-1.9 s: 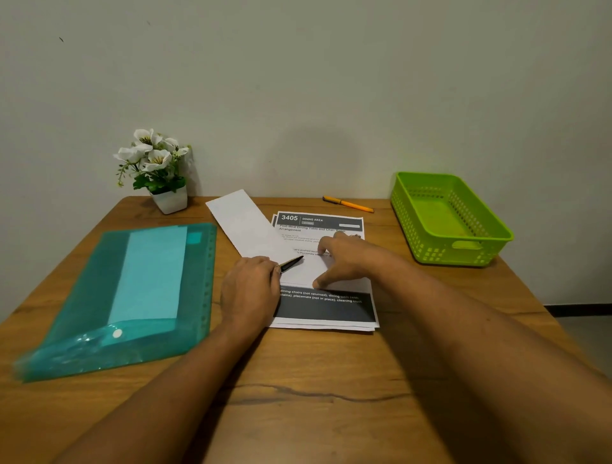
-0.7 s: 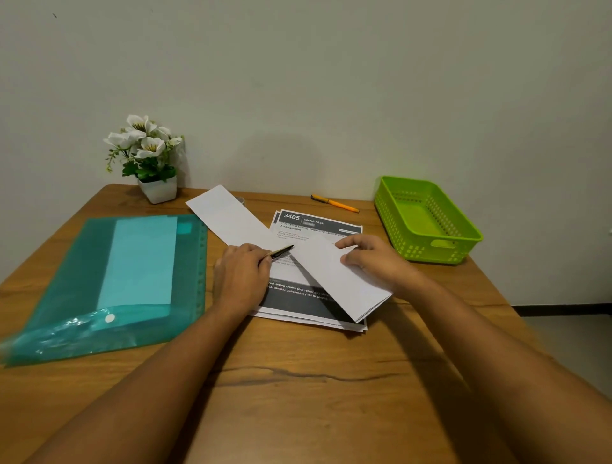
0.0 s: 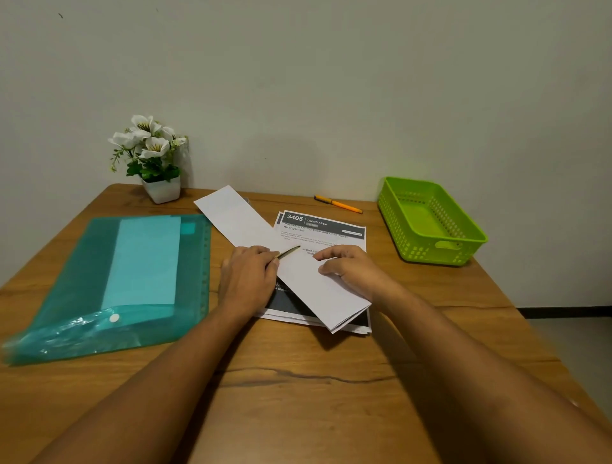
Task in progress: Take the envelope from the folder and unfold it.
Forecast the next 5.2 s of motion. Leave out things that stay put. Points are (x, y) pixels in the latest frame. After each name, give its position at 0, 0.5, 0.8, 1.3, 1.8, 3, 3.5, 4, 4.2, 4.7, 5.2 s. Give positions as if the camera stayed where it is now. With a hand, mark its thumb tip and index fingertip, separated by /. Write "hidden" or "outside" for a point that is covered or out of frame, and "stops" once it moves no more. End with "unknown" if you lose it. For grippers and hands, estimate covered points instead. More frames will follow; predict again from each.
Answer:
white envelope: (241, 223) (248, 227) (241, 226) (250, 228) (240, 227) (255, 230) (278, 213) (309, 189) (313, 196) (312, 210) (309, 218)
folded white paper sheet: (322, 289) (315, 285) (310, 288) (305, 277) (298, 269) (295, 272) hidden hidden hidden hidden hidden
left hand: (275, 255)/(275, 248) (278, 265)/(281, 254) (274, 262)/(275, 255) (278, 266)/(280, 257) (275, 261)/(277, 251) (282, 267)/(286, 259) (278, 209)/(279, 194) (280, 132)/(288, 133) (285, 146)/(291, 141) (292, 139)/(292, 129) (304, 143)/(308, 140)
right hand: (322, 270)/(315, 262) (308, 269)/(307, 260) (312, 280)/(311, 266) (307, 267)/(311, 253) (310, 265)/(313, 252) (301, 266)/(307, 258) (313, 211)/(311, 216) (333, 129)/(336, 127) (339, 159)/(340, 162) (335, 155)/(341, 142) (321, 149)/(319, 146)

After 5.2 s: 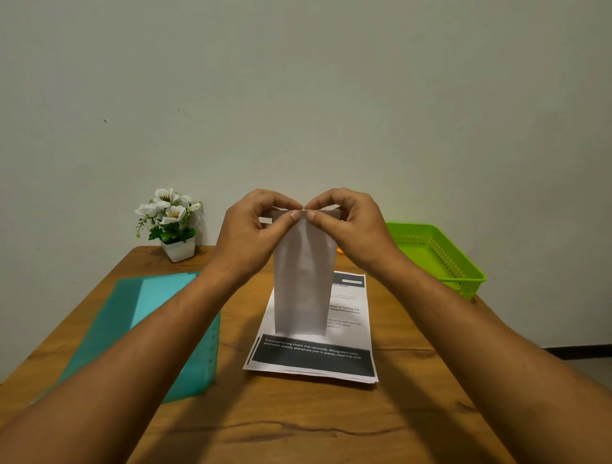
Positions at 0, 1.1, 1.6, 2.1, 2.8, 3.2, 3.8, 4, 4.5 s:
white envelope: (303, 272) (297, 312) (310, 318) (305, 319) stops
left hand: (294, 209)/(297, 205) (241, 307)/(237, 295) (247, 319)/(252, 306) (234, 339)/(240, 329) (235, 343)/(240, 330) (234, 342)/(239, 329) (244, 328)/(247, 320) (235, 345)/(240, 332) (234, 343)/(238, 331)
right hand: (310, 212)/(308, 209) (294, 298)/(289, 285) (257, 310)/(252, 307) (256, 311)/(250, 306) (255, 316)/(247, 311) (250, 324)/(246, 324) (252, 314)/(247, 309) (251, 314)/(247, 308) (254, 322)/(247, 318)

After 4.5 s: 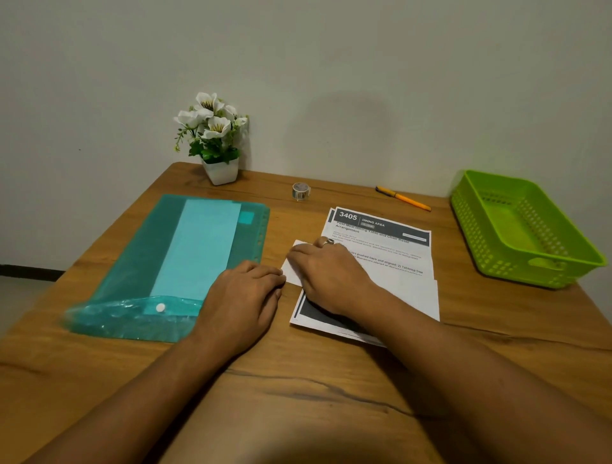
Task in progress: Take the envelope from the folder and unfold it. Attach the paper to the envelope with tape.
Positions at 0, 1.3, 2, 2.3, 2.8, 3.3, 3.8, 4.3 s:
small tape roll: (301, 191) (301, 191) (301, 191) (301, 191) (301, 191) (301, 191) (305, 190) (331, 201)
left hand: (279, 288)/(283, 274) (310, 274)/(307, 249) (309, 275)/(307, 248) (308, 275)/(306, 248) (308, 275)/(305, 248) (316, 248)/(313, 231) (309, 195)/(302, 182) (340, 201)/(335, 204)
right hand: (301, 267)/(293, 260) (329, 280)/(342, 248) (380, 268)/(408, 246) (308, 278)/(313, 250) (385, 272)/(405, 244) (371, 269)/(394, 247) stops

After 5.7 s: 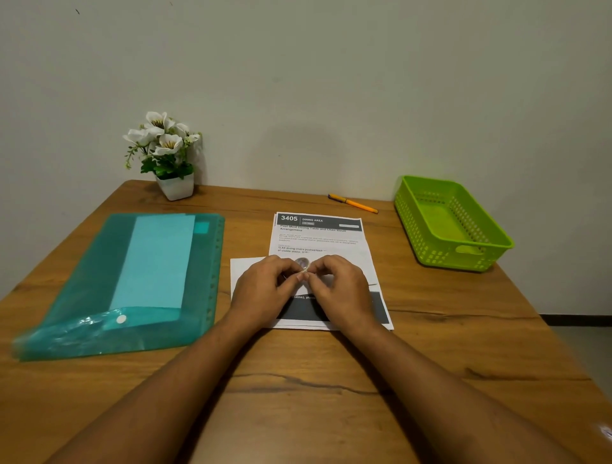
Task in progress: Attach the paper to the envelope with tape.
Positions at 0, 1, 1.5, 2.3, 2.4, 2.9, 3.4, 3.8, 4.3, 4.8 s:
small tape roll: (302, 266) (301, 266) (304, 270) (307, 270) (306, 270) (306, 260) (281, 203) stops
piece of tape with red print: hidden hidden hidden (320, 268) (327, 267) (332, 264) (329, 268) (328, 267) (331, 266) (323, 267)
left hand: (303, 272)/(303, 270) (303, 271)/(301, 270) (304, 271)/(300, 270) (305, 272)/(300, 273) (303, 272)/(300, 273) (302, 263)/(299, 265) (285, 203)/(280, 207) (287, 196)/(279, 186) (325, 259)/(322, 268) (330, 262)/(324, 270)
right hand: (305, 273)/(310, 273) (307, 269)/(309, 272) (321, 267)/(320, 270) (330, 267)/(329, 270) (333, 265)/(330, 267) (336, 264)/(336, 265) (331, 268)/(332, 270) (330, 265)/(333, 271) (334, 265)/(336, 267) (327, 265)/(322, 261)

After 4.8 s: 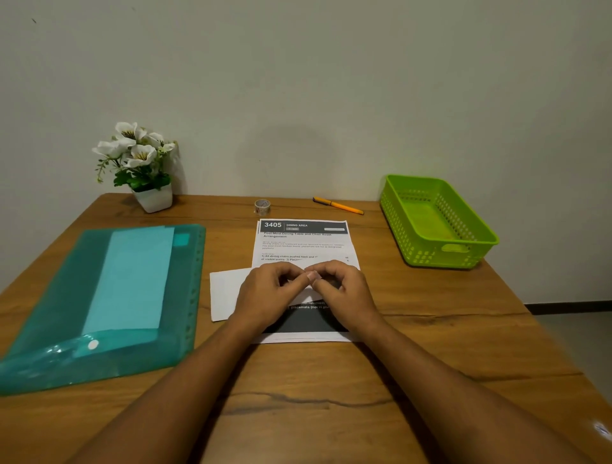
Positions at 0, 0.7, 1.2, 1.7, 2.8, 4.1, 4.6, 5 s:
piece of tape with red print: (307, 275) (307, 272) (305, 272) (316, 267) (326, 263) (330, 263) (328, 262) hidden
left hand: (313, 270)/(308, 278) (308, 271)/(305, 271) (296, 265)/(307, 271) (295, 264)/(303, 258) (300, 272)/(305, 269) stops
right hand: (311, 273)/(306, 269) (319, 279)/(311, 258) (314, 273)/(314, 274) (325, 269)/(324, 275) (334, 265)/(337, 268) (341, 260)/(347, 257) (323, 269)/(333, 260) (330, 272)/(323, 258)

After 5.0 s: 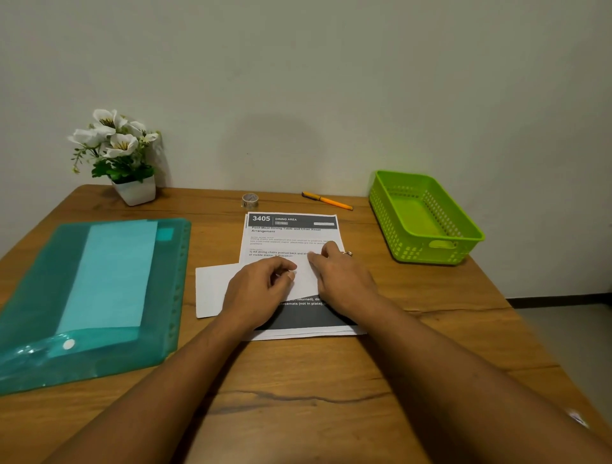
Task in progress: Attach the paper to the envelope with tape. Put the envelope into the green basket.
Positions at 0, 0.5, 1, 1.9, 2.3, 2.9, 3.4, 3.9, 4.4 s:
white envelope: (294, 286) (294, 286) (294, 286) (278, 285) (293, 258) (357, 232) (461, 212) (452, 221) (443, 223)
piece of tape with red print: hidden hidden hidden (324, 257) (350, 242) (415, 237) (503, 235) (491, 235) (479, 235)
left hand: (289, 269)/(294, 264) (291, 270)/(294, 261) (291, 271)/(294, 261) (247, 274)/(244, 260) (223, 243)/(220, 220) (272, 212)/(265, 224) (384, 191)/(376, 185) (391, 226)/(386, 217) (292, 265)/(279, 242)
right hand: (319, 268)/(312, 253) (322, 270)/(311, 252) (321, 269)/(318, 266) (327, 271)/(342, 242) (359, 254)/(355, 247) (414, 250)/(405, 253) (490, 250)/(486, 245) (470, 232)/(465, 247) (347, 253)/(355, 270)

